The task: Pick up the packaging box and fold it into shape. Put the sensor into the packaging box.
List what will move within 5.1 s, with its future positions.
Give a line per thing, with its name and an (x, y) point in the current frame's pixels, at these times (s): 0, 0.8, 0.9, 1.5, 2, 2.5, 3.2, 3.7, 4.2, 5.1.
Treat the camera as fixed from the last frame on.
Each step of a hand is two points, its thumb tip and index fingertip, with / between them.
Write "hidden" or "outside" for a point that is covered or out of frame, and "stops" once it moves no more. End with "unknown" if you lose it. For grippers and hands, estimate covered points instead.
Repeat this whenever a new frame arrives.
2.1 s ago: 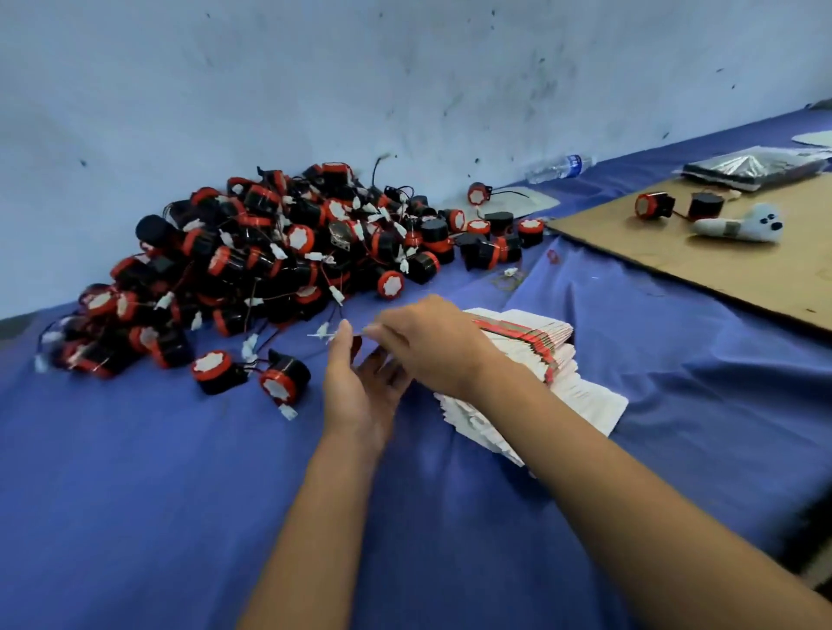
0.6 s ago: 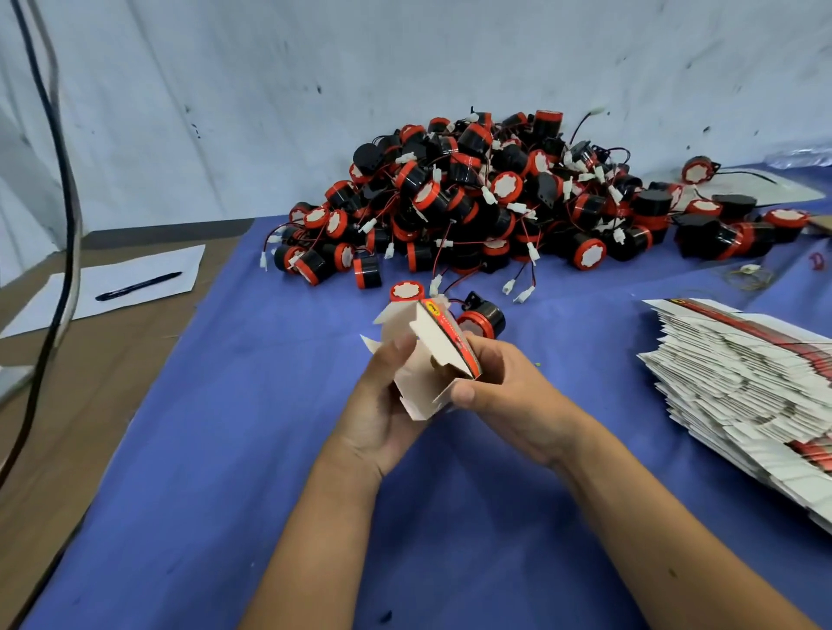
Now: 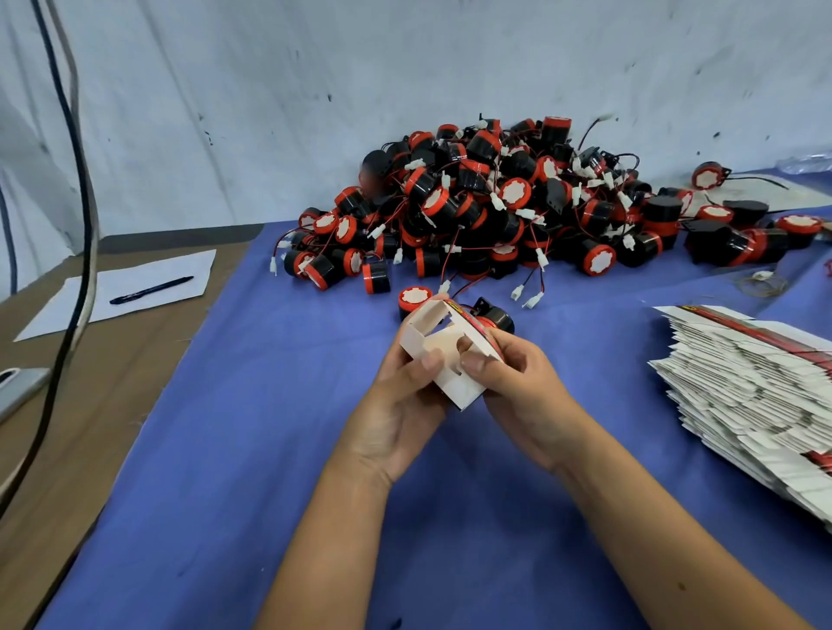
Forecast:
red and white packaging box: (450, 348) (439, 340) (422, 342) (421, 348) (431, 360) (456, 362) (431, 348) (392, 353) (403, 354) (418, 360)
round black and red sensor: (493, 320) (493, 320) (493, 320) (493, 320) (493, 320) (493, 320) (493, 320) (491, 339) (481, 350) (422, 361)
left hand: (454, 349)/(456, 308) (409, 314)/(431, 311) (386, 312)/(413, 313) (398, 327)/(405, 319) (408, 316)/(417, 313) (414, 318)/(448, 305) (409, 344)/(407, 332) (346, 357)/(356, 352) (363, 354)/(372, 352) (394, 345)/(413, 344)
right hand: (458, 358)/(440, 342) (423, 377)/(436, 350) (411, 383)/(423, 350) (419, 351)/(410, 363) (416, 357)/(403, 348) (450, 352)/(435, 330) (425, 396)/(415, 375) (506, 355)/(507, 331) (470, 368)/(480, 331) (440, 368)/(438, 361)

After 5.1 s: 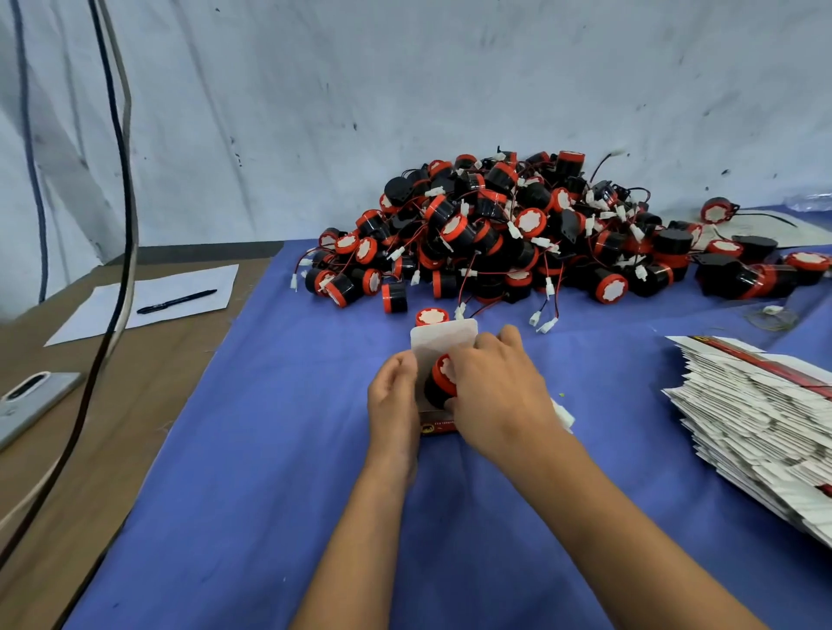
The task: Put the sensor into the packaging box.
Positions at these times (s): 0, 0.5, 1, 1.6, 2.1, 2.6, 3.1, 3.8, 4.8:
red and white packaging box: (437, 379) (455, 377) (452, 375) (460, 354) (465, 353) (466, 355) (463, 352) (475, 354) (487, 354)
round black and red sensor: (442, 381) (456, 390) (452, 383) hidden hidden hidden hidden hidden hidden
left hand: (414, 364)/(433, 364) (453, 383)/(443, 365) (467, 377)/(453, 372) (462, 391)/(467, 388) (465, 383)/(468, 395) (484, 414)/(477, 382) (483, 412)/(475, 378) (464, 373)/(475, 381) (471, 371)/(492, 382)
right hand: (459, 389)/(457, 381) (508, 374)/(500, 369) (477, 355)/(464, 355) (470, 378)/(453, 374) (456, 365)/(455, 371) (457, 383)/(459, 388) (460, 377)/(446, 388) (489, 379)/(480, 396) (483, 376)/(468, 391)

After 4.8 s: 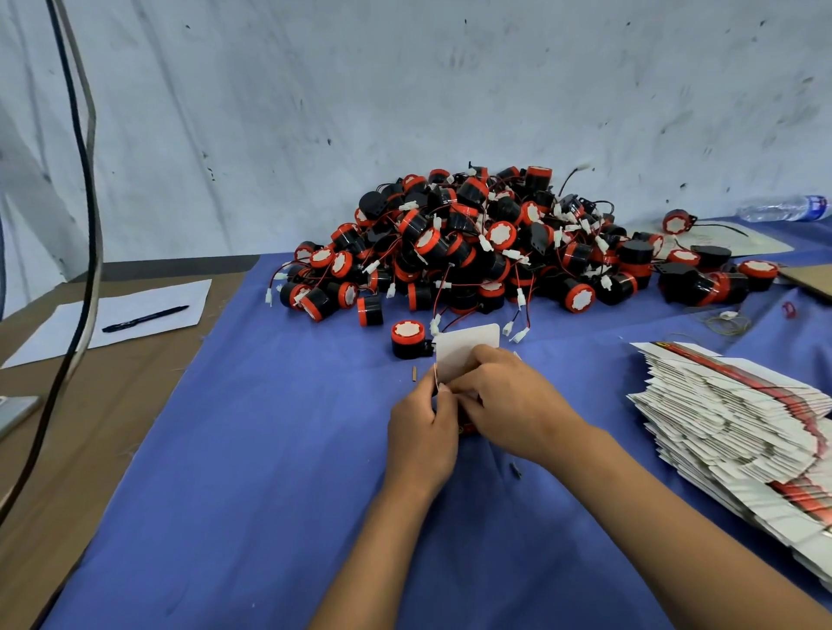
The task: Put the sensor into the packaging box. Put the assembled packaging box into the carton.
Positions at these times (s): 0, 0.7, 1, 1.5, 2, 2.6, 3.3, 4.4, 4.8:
red and white packaging box: (458, 366) (466, 362) (467, 368) (479, 391) (480, 415) (469, 411) (458, 412) (458, 395) (662, 363)
left hand: (443, 383)/(463, 394) (451, 387)/(466, 383) (449, 399)/(461, 377) (447, 382)/(456, 395) (456, 406)/(469, 385) (463, 427)/(460, 407) (458, 433)/(453, 374) (451, 418)/(452, 396) (649, 343)/(631, 333)
right hand: (455, 388)/(441, 403) (478, 388)/(457, 394) (484, 383)/(444, 386) (527, 360)/(514, 365) (502, 391)/(486, 390) (470, 426)/(481, 405) (480, 400)/(458, 375) (492, 418)/(478, 406) (688, 388)/(693, 340)

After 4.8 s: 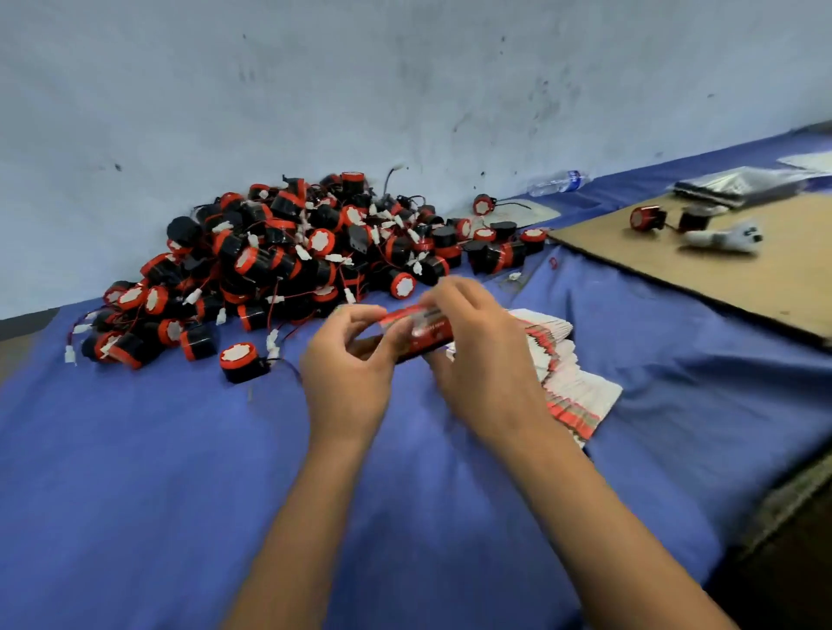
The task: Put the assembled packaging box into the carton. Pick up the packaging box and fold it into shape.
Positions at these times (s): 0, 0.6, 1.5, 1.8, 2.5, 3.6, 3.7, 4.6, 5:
red and white packaging box: hidden hidden (454, 301) (329, 344) (250, 400) (198, 402) (190, 405) (203, 401) (223, 409)
left hand: (401, 319)/(389, 314) outside (446, 333)/(451, 332) (316, 361)/(334, 346) (235, 406)/(267, 390) (195, 387)/(184, 378) (196, 389)/(183, 379) (207, 387)/(187, 376) (146, 389)/(215, 375)
right hand: (435, 348)/(427, 310) outside (490, 299)/(492, 306) (338, 335)/(363, 359) (266, 378)/(264, 410) (213, 451)/(226, 379) (219, 451)/(218, 408) (224, 411)/(233, 391) (238, 426)/(240, 419)

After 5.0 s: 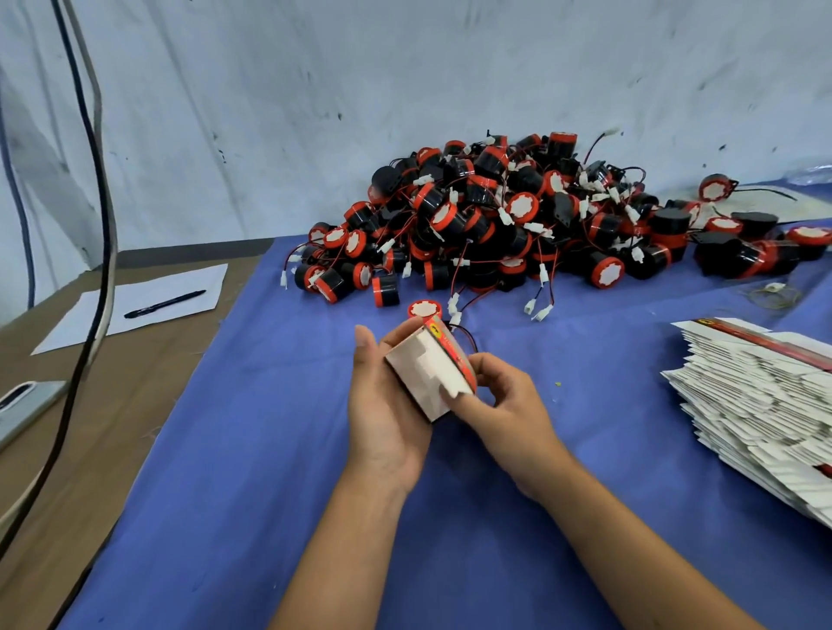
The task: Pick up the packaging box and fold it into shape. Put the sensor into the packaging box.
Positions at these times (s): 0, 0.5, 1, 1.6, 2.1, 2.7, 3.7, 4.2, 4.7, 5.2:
red and white packaging box: (432, 366) (399, 358) (462, 363) (454, 362) (435, 357) (392, 363) (398, 341) (437, 359) (465, 359) (465, 355)
round black and red sensor: (425, 310) (425, 310) (425, 310) (425, 310) (425, 310) (423, 312) (410, 349) (438, 376) (464, 392) hidden
left hand: (375, 327)/(422, 328) (408, 347)/(389, 327) (416, 339)/(437, 301) (417, 340)/(433, 305) (425, 354)/(414, 349) (354, 379)/(360, 381) (374, 356)/(398, 349) (417, 368)/(412, 352) (457, 367)/(448, 361) (469, 369)/(455, 368)
right hand: (446, 389)/(443, 381) (405, 414)/(412, 356) (444, 374)/(460, 349) (454, 373)/(453, 346) (443, 417)/(420, 408) (417, 309)/(425, 287) (403, 372)/(416, 337) (480, 392)/(478, 358) (491, 365)/(485, 381) (499, 362)/(494, 362)

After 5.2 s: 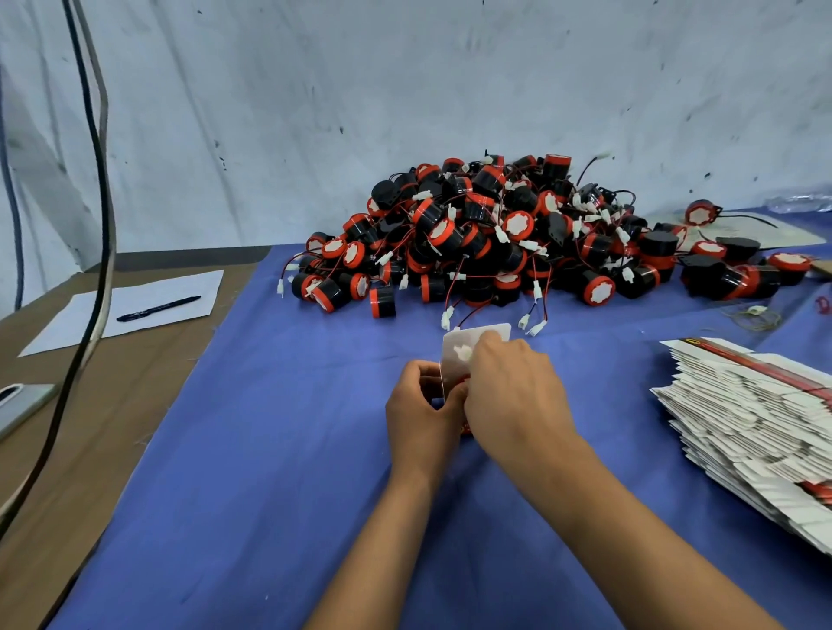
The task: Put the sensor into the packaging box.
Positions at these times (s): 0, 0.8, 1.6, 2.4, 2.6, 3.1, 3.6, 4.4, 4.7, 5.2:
red and white packaging box: (462, 368) (462, 358) (472, 336) (478, 361) (468, 353) (467, 362) (472, 357) (475, 364) (475, 366) (497, 395)
left hand: (465, 382)/(451, 381) (464, 381)/(450, 381) (455, 398)/(458, 390) (465, 392)/(462, 383) (465, 392)/(464, 379) (472, 374)/(462, 383) (481, 425)/(472, 383) (478, 422)/(475, 374) (478, 421)/(470, 373) (479, 432)/(476, 384)
right hand: (495, 376)/(490, 376) (482, 379)/(479, 387) (450, 337)/(456, 379) (462, 347)/(465, 371) (439, 329)/(462, 367) (473, 353)/(471, 355) (460, 380)/(449, 387) (468, 406)/(466, 422) (478, 411)/(463, 419) (528, 373)/(518, 375)

